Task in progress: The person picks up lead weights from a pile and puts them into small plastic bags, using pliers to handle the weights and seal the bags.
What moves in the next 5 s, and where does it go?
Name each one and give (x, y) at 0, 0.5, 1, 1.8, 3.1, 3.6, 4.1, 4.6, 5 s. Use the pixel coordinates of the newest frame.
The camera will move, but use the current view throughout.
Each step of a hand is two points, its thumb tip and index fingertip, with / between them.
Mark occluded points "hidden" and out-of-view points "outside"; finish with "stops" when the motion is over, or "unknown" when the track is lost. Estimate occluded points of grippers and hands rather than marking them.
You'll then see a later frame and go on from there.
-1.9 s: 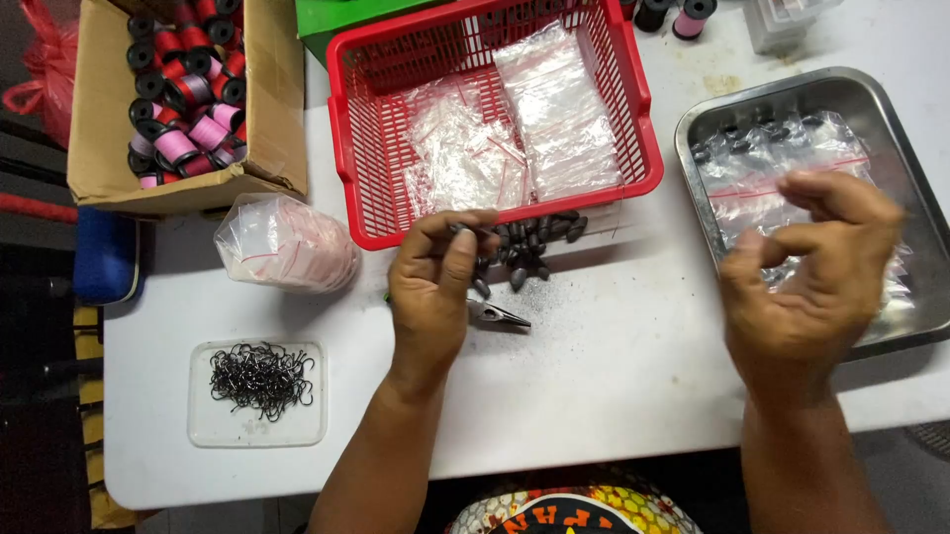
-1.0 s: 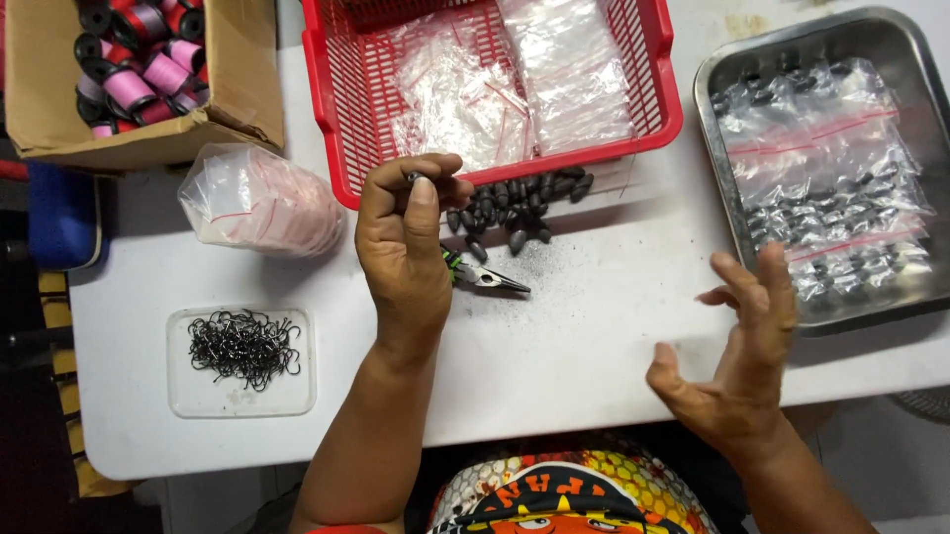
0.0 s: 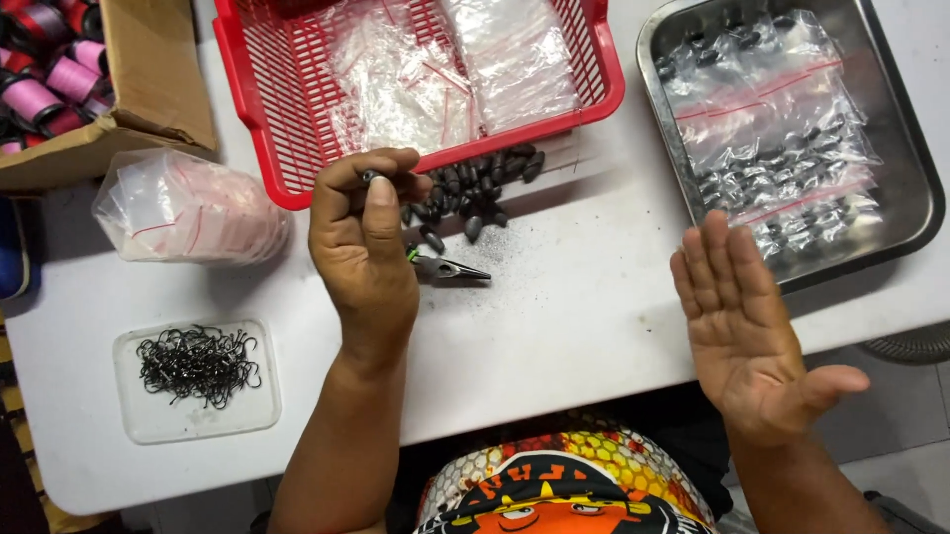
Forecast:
dark oval lead weight: (373, 177) (396, 176) (419, 174) (433, 177) (410, 177) hidden hidden hidden hidden
left hand: (380, 183)/(390, 169) (403, 185)/(410, 167) (426, 186)/(424, 162) (437, 187)/(431, 163) (418, 185)/(414, 156) (369, 185)/(412, 199) (204, 179)/(260, 177) (183, 194)/(263, 200) (202, 198)/(276, 205)
right hand: (858, 382)/(736, 234) (932, 353)/(822, 149) (832, 105)/(635, 39) (863, 71)/outside (575, 97)/(593, 54) (558, 120)/(553, 87) (427, 116)/(434, 90) (422, 111)/(421, 109) (392, 106)/(393, 97)

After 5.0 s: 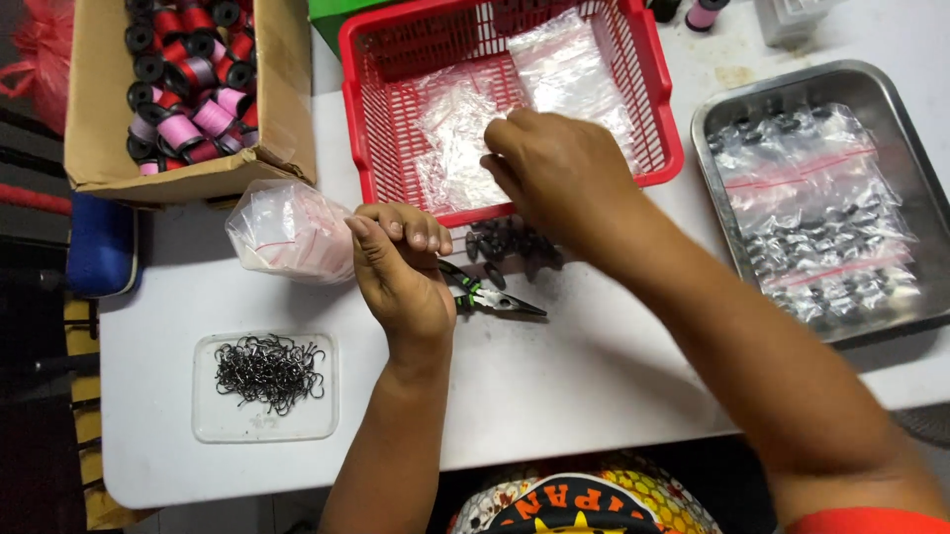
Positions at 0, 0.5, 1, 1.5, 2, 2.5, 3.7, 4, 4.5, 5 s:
dark oval lead weight: hidden hidden hidden (431, 259) (435, 265) (441, 263) (439, 264) (438, 265) (431, 261) (396, 258)
left hand: (347, 223)/(398, 234) (378, 242)/(419, 251) (392, 257)/(433, 265) (424, 264)/(454, 276) (436, 267)/(456, 280) (443, 267)/(459, 280) (442, 267)/(460, 280) (440, 269)/(459, 278) (431, 264)/(454, 274) (379, 265)/(423, 270)
right hand: (494, 160)/(497, 154) (499, 279)/(503, 275) (474, 307)/(493, 293) (477, 304)/(491, 301) (479, 301)/(509, 319) (475, 301)/(506, 306) (473, 303)/(512, 310) (473, 304)/(511, 311) (484, 301)/(510, 303) (609, 198)/(595, 202)

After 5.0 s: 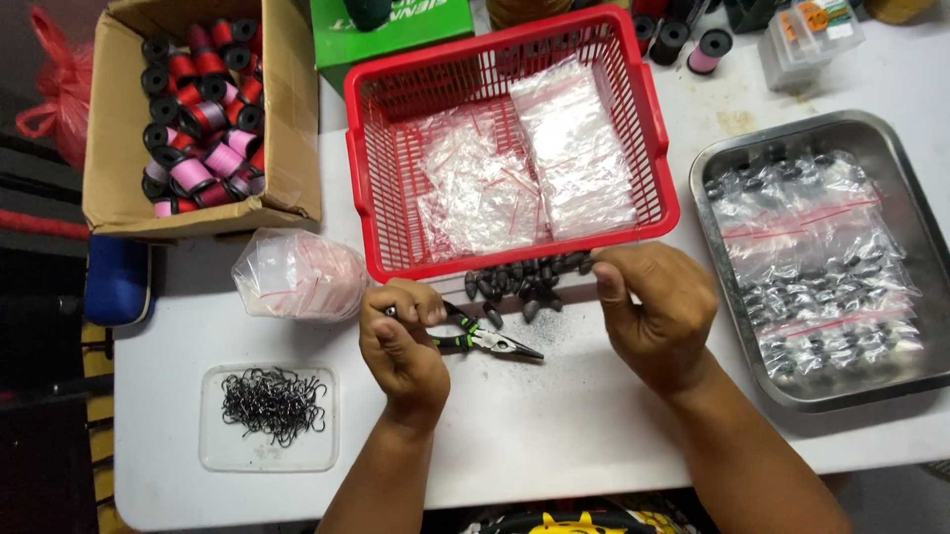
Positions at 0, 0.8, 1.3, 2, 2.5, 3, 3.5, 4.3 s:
left hand: (372, 323)/(416, 322) (376, 323)/(418, 322) (380, 321)/(422, 320) (381, 320)/(422, 319) (380, 320)/(423, 321) (401, 296)/(433, 300) (402, 290)/(434, 295) (380, 297)/(417, 319)
right hand: (595, 265)/(584, 263) (548, 290)/(538, 278) (548, 289)/(539, 285) (547, 291)/(545, 288) (543, 297)/(539, 290) (541, 284)/(540, 276) (523, 301)/(524, 302) (513, 199)/(503, 180)

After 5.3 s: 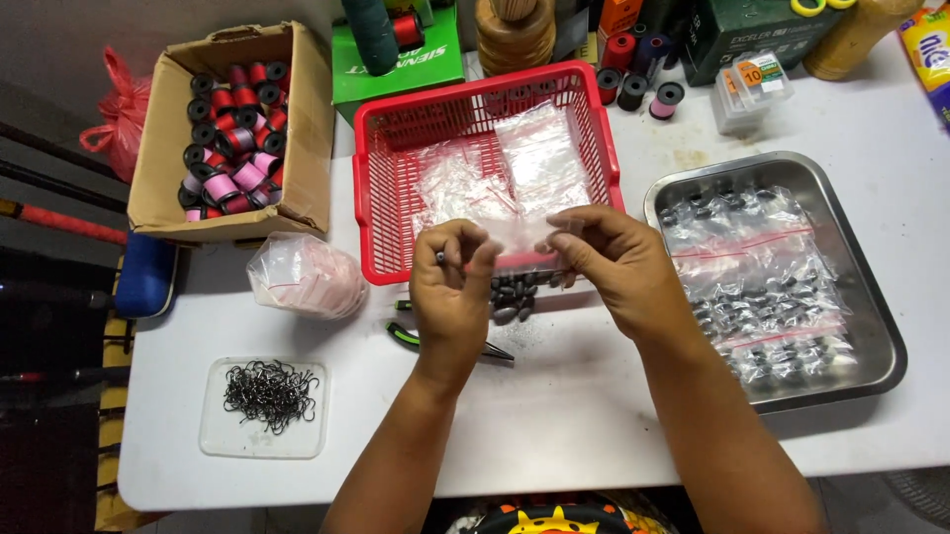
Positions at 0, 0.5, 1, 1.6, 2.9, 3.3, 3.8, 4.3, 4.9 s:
dark oval lead weight: (442, 258) (472, 311) (497, 322) (475, 288) (469, 263) (462, 267) (470, 272) hidden hidden
small clear zip bag: (515, 242) (550, 233) (560, 284) (538, 271) (567, 225) (547, 234) (599, 208) (653, 227) (519, 305)
left hand: (489, 241)/(456, 266) (522, 294)/(478, 305) (532, 294)/(505, 320) (522, 280)/(488, 301) (473, 265)/(469, 252) (463, 267)/(460, 262) (463, 270)/(468, 267) (546, 312)/(562, 305) (464, 424)/(423, 262)
right hand: (556, 240)/(551, 219) (576, 234)/(573, 233) (609, 229)/(590, 282) (547, 280)/(543, 266) (585, 251)/(547, 234) (569, 252)/(537, 233) (613, 243)/(585, 206) (673, 281)/(655, 183) (538, 423)/(511, 293)

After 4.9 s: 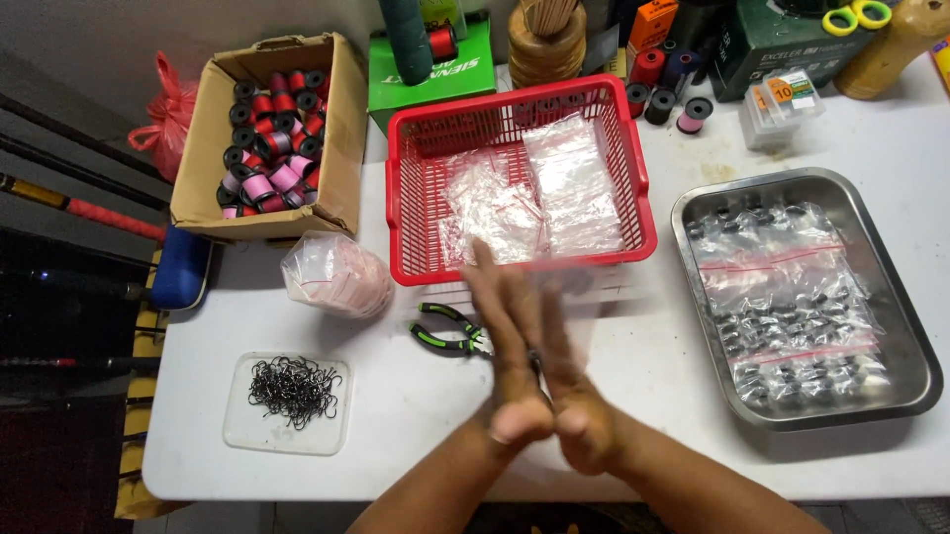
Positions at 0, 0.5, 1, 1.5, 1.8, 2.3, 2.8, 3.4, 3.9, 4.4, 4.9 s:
dark oval lead weight: hidden (511, 361) (596, 444) (599, 445) (598, 439) (627, 420) (774, 209) (577, 244) (540, 288) (575, 263) (589, 262)
small clear zip bag: (558, 304) (539, 302) (569, 336) (599, 369) (601, 369) (555, 336) (558, 295) (548, 300) (540, 303) (561, 263) (573, 269)
left hand: (501, 418)/(462, 261) (426, 382)/(374, 256) (581, 351)/(606, 324) (585, 399)/(602, 337) (605, 405)/(600, 342) (578, 360)/(570, 310) (527, 252)/(587, 262) (519, 271)/(586, 279) (510, 265)/(570, 279) (559, 290)/(567, 268) (557, 286)/(562, 284)
right hand: (575, 420)/(549, 293) (517, 376)/(526, 296) (606, 447)/(559, 392) (606, 446)/(541, 371) (607, 442)/(584, 414) (633, 421)/(573, 341) (776, 234)/(787, 173) (583, 258)/(581, 247) (543, 295)/(541, 281) (578, 273)/(581, 266) (595, 271)/(595, 268)

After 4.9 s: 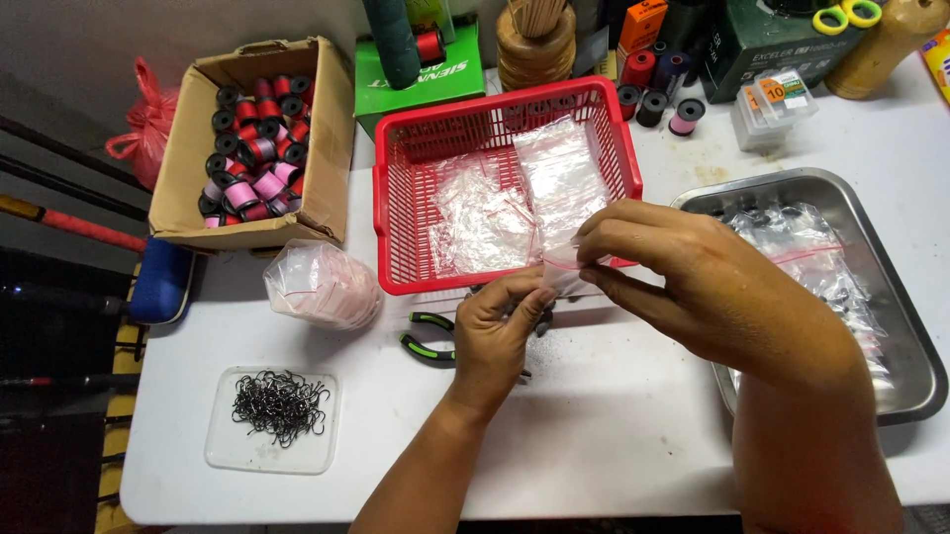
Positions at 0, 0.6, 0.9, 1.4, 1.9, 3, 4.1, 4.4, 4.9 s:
dark oval lead weight: (580, 266) (569, 266) (574, 261) (555, 278) hidden hidden hidden hidden hidden
small clear zip bag: (564, 273) (557, 280) (560, 273) (542, 281) (549, 272) stops
left hand: (548, 291)/(554, 289) (551, 294)/(556, 290) (548, 293)/(553, 291) (544, 295)/(544, 290) (540, 286)/(542, 280) (544, 280)/(547, 273) (540, 273)/(548, 270) stops
right hand: (588, 275)/(587, 271) (580, 276)/(572, 272) (584, 276)/(578, 271) (566, 288)/(564, 287) (565, 287)/(558, 244) (576, 276)/(569, 269) (570, 273)/(562, 275) (574, 270)/(563, 272) (568, 279)/(559, 276)

